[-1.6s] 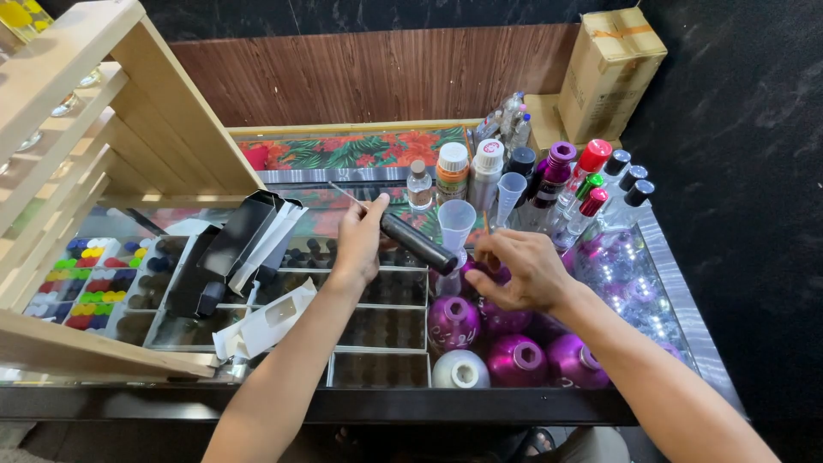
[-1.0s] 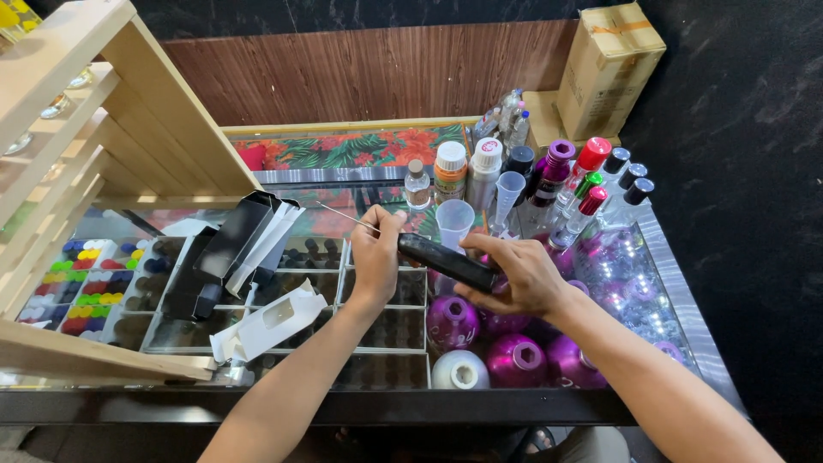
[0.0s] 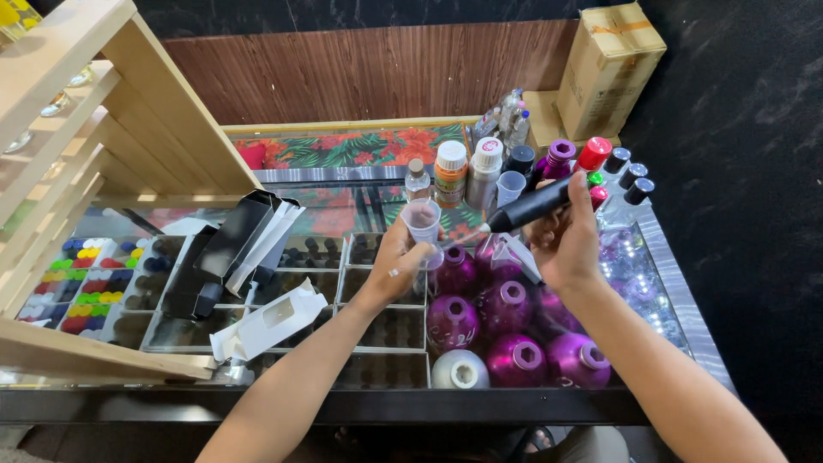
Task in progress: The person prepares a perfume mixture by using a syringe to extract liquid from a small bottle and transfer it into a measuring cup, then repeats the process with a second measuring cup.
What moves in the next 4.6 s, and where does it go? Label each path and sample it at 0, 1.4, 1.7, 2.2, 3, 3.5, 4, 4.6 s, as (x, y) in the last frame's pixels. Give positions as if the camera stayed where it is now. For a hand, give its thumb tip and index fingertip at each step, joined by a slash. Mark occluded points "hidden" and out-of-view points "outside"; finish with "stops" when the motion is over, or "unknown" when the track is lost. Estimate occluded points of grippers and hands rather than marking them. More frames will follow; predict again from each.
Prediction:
black handheld electric mixer: (531, 207) (538, 217) (533, 211) (552, 196) (552, 185) (528, 208) (524, 217) (520, 217)
large clear measuring cup: (424, 233) (421, 239) (422, 240) (418, 246) (426, 256) (437, 271) stops
left hand: (433, 249)/(434, 219) (418, 228)/(427, 218) (421, 231)/(432, 221) (413, 232)/(440, 232) (429, 231)/(451, 234) (449, 252)/(464, 251) (453, 253)/(467, 254) (456, 255)/(469, 256)
right hand: (580, 180)/(541, 193) (556, 181)/(554, 182) (562, 179)/(547, 168) (599, 184)/(580, 169) (590, 169)/(588, 157) (562, 182)/(553, 165) (555, 192)/(547, 179) (551, 192)/(547, 177)

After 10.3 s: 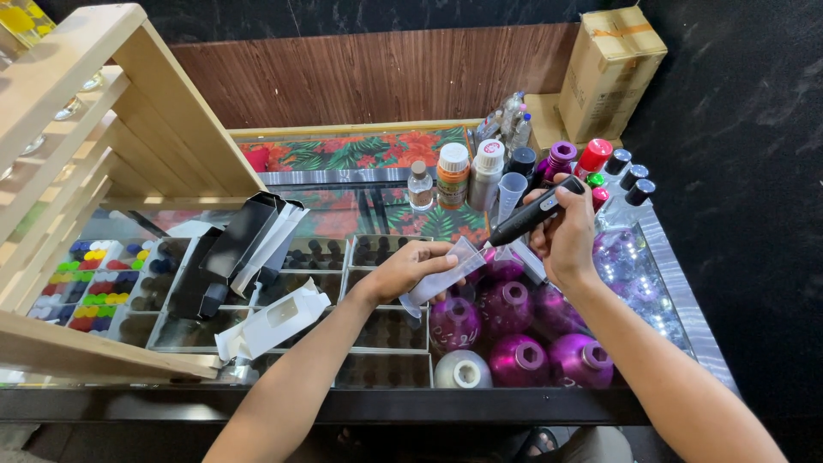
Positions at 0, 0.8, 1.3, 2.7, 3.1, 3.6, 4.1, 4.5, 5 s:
black handheld electric mixer: (531, 216) (531, 216) (531, 216) (532, 214) (537, 211) (552, 196) (562, 190) (557, 190) (499, 261)
large clear measuring cup: (441, 274) (441, 273) (441, 274) (443, 272) (442, 271) (427, 236) (411, 224) stops
left hand: (457, 259)/(469, 263) (459, 259)/(470, 263) (459, 258)/(471, 263) (457, 257)/(470, 259) (455, 257)/(469, 258) (439, 250)/(435, 210) (417, 221)/(415, 197) (415, 228)/(413, 196) (417, 231)/(405, 195)
right hand: (564, 188)/(562, 178) (562, 187)/(559, 178) (563, 188)/(559, 179) (564, 187)/(558, 177) (571, 185)/(566, 175) (596, 181)/(591, 171) (608, 182)/(602, 173) (602, 182)/(591, 175) (467, 261)/(462, 233)

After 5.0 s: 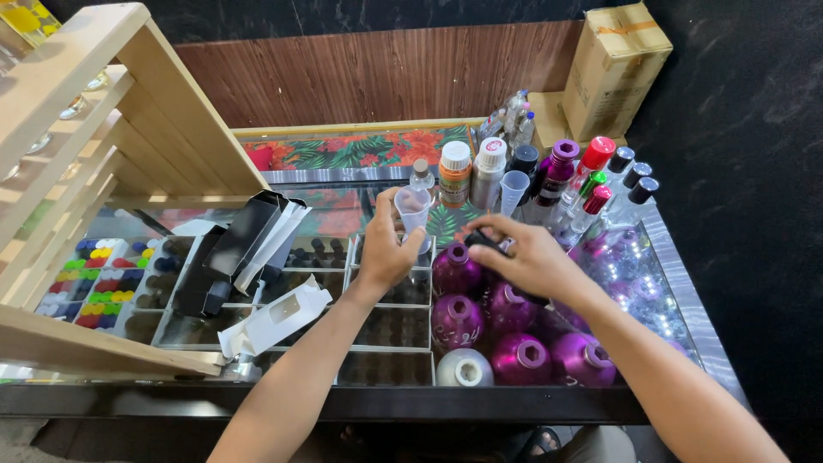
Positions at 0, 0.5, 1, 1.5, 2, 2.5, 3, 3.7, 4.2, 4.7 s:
black handheld electric mixer: (502, 260) (491, 280) stops
large clear measuring cup: (414, 220) (410, 210) (399, 196) stops
small clear measuring cup: (512, 197) (512, 197) (511, 198) (500, 200) (455, 221) (454, 219) (455, 219) (444, 211) stops
silver bottle with white cap: (489, 174) (489, 174) (489, 174) (489, 174) (489, 174) (489, 174) (489, 181) (479, 212) (491, 191) (487, 177)
left hand: (420, 230)/(408, 194) (414, 242)/(402, 241) (403, 231)/(393, 237) (417, 244)/(404, 241) (449, 257)/(455, 252) (450, 257)/(454, 251) (446, 256)/(453, 252) (440, 254)/(444, 242) (452, 262)/(446, 248) (448, 261)/(446, 247)
right hand: (469, 259)/(465, 232) (460, 281)/(457, 250) (474, 248)/(488, 241) (480, 233)/(488, 228) (466, 255)/(458, 251) (487, 212)/(502, 172) (488, 202)/(506, 169) (480, 211)/(494, 175) (486, 195)/(507, 160) (473, 224)/(485, 209)

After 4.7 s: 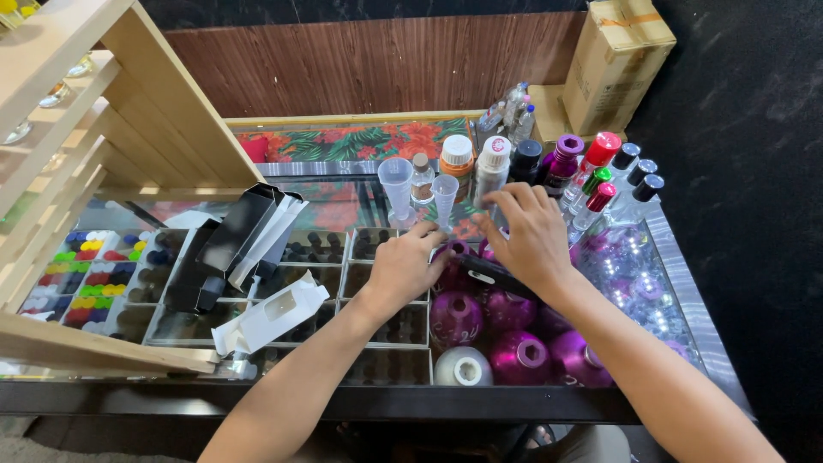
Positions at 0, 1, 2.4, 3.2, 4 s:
small black bottle: (522, 170) (524, 186) (462, 247) stops
black screw cap: (529, 149) (533, 177) (468, 229) stops
left hand: (450, 254)/(447, 240) (469, 265)/(456, 254) (479, 272)/(467, 232) stops
right hand: (475, 217)/(487, 201) (516, 191)/(537, 173) (469, 238)/(464, 210) (477, 236)/(476, 198) (465, 240)/(477, 196)

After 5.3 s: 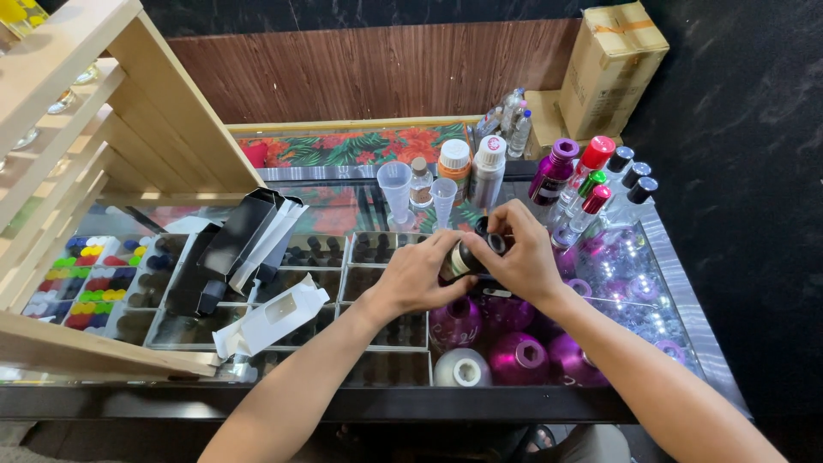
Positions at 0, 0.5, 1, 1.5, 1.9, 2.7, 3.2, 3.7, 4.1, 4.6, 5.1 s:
clear syringe with long needle: hidden hidden hidden hidden hidden hidden (514, 248) (515, 241) (516, 236) (518, 209) (530, 198)
right hand: (469, 232)/(494, 230) (469, 236)/(495, 250) (466, 242)/(493, 254) (467, 236)/(489, 243) (452, 247)/(487, 255) (467, 243)/(471, 234) (468, 232)/(478, 222) (490, 228)/(493, 216) (509, 234)/(510, 224) (515, 211)/(514, 193) (545, 179)/(538, 174)

